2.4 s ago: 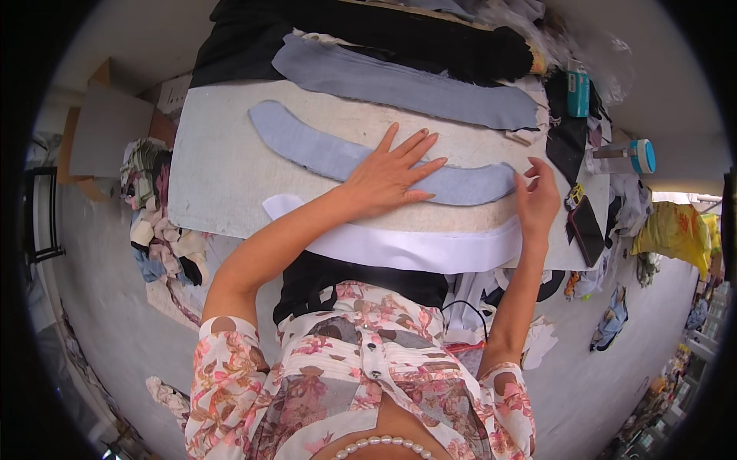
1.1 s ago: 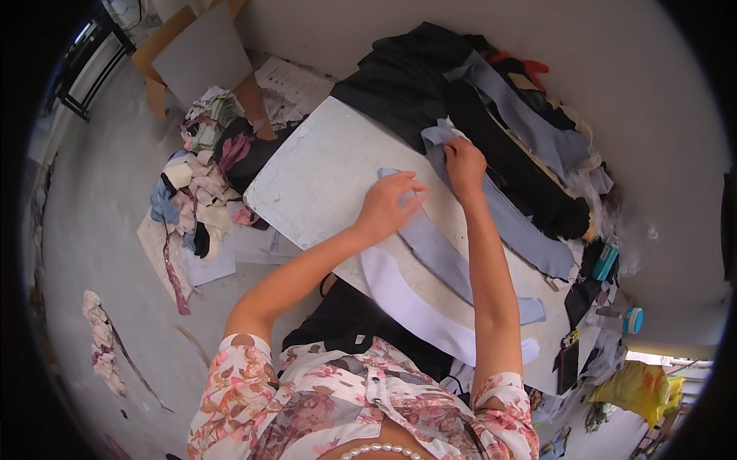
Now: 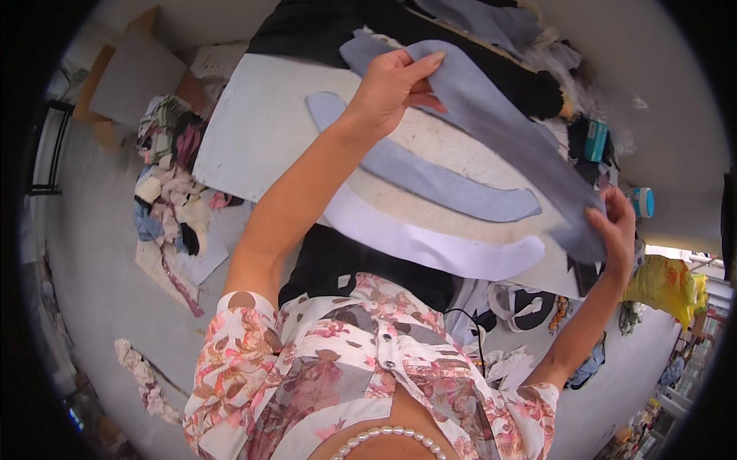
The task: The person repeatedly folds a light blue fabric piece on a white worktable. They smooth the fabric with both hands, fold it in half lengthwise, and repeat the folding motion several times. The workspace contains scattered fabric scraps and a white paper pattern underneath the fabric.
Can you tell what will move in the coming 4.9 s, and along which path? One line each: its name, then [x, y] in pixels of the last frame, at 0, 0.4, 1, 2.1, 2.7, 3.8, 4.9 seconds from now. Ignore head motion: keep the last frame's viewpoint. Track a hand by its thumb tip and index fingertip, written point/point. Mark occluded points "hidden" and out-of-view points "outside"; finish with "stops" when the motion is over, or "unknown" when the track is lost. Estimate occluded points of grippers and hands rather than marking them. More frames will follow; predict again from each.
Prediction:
light blue curved fabric strip: [497, 124] [386, 183] [388, 169] [412, 175] [395, 165] [406, 174] [402, 175]
left hand: [439, 57]/[444, 68] [319, 113]/[319, 117] [314, 104]/[308, 102] [395, 150]/[401, 121] [444, 189]/[457, 159] [468, 218]/[487, 191] [486, 200]/[498, 168]
right hand: [585, 212]/[596, 204] [455, 228]/[468, 216] [442, 201]/[453, 188] [467, 193]/[476, 176] [488, 210]/[497, 191] [519, 211]/[530, 190] [515, 193]/[514, 190]

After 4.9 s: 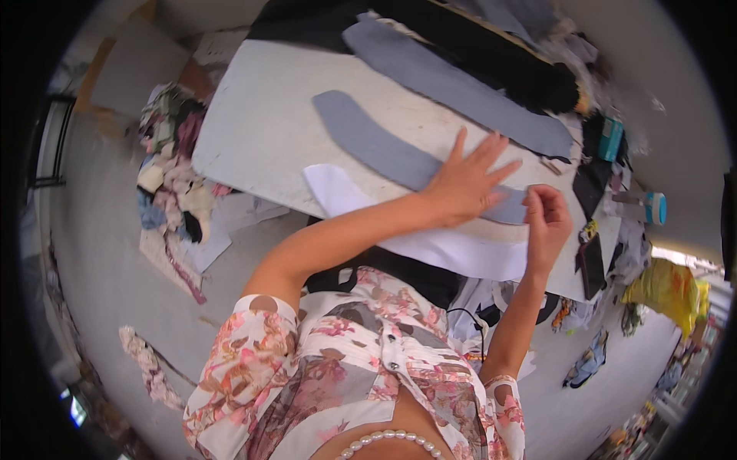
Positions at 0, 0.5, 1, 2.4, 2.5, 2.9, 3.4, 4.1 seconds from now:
light blue curved fabric strip: [412, 168] [388, 175] [388, 175] hidden hidden hidden hidden hidden
sheer white interfacing strip: [421, 246] [439, 234] [420, 222] [414, 170] [414, 169] [419, 171] [420, 169] [414, 168]
left hand: [500, 197]/[514, 165] [324, 155]/[328, 139] [343, 176]/[344, 161] [330, 103]/[322, 105] [330, 103]/[321, 105] [368, 115]/[371, 88] [405, 131]/[414, 100] [446, 173]/[462, 144]
right hand: [530, 193]/[530, 189] [357, 197]/[362, 194] [408, 176]/[405, 169] [480, 203]/[486, 175] [481, 200]/[486, 172] [478, 197]/[484, 168] [478, 191]/[486, 164] [488, 193]/[497, 167]

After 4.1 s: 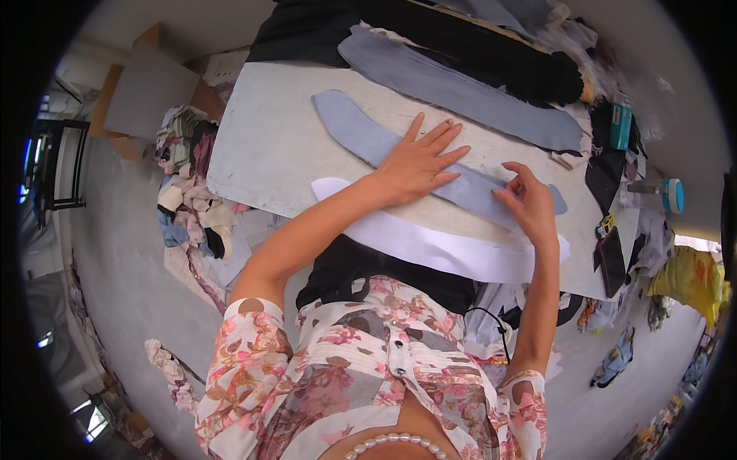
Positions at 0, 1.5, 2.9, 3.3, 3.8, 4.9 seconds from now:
light blue curved fabric strip: [463, 94] [463, 94] [471, 92] [479, 100] [492, 93] [412, 167]
left hand: [454, 177]/[468, 146] [491, 209]/[508, 178] [353, 92]/[355, 90] [371, 39]/[380, 45] [427, 35]/[426, 39] [329, 101]/[322, 102]
right hand: [499, 193]/[505, 167] [547, 207]/[561, 184] [383, 45]/[384, 43] [384, 55]/[383, 38] [574, 154]/[579, 145] [470, 200]/[482, 186]

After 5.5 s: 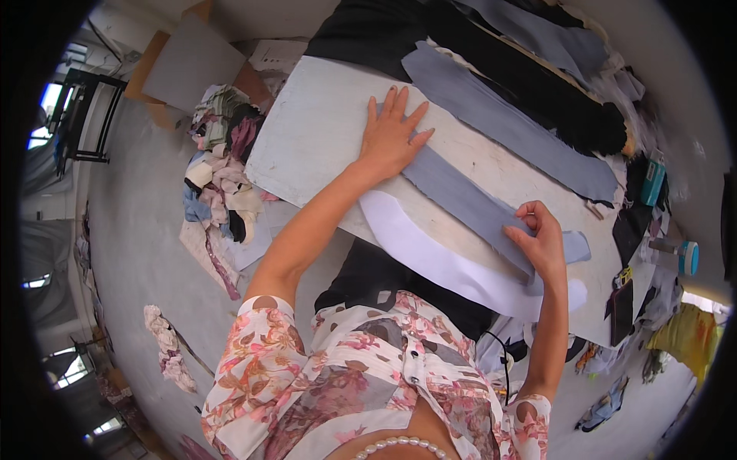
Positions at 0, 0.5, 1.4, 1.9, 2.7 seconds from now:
light blue curved fabric strip: [463, 199] [470, 204] [453, 192] stops
left hand: [427, 133]/[424, 104] [455, 166]/[457, 130] unknown
right hand: [507, 230]/[519, 217] [515, 229]/[529, 213] [546, 235]/[556, 220] [544, 235]/[556, 219] [575, 221]/[570, 225]

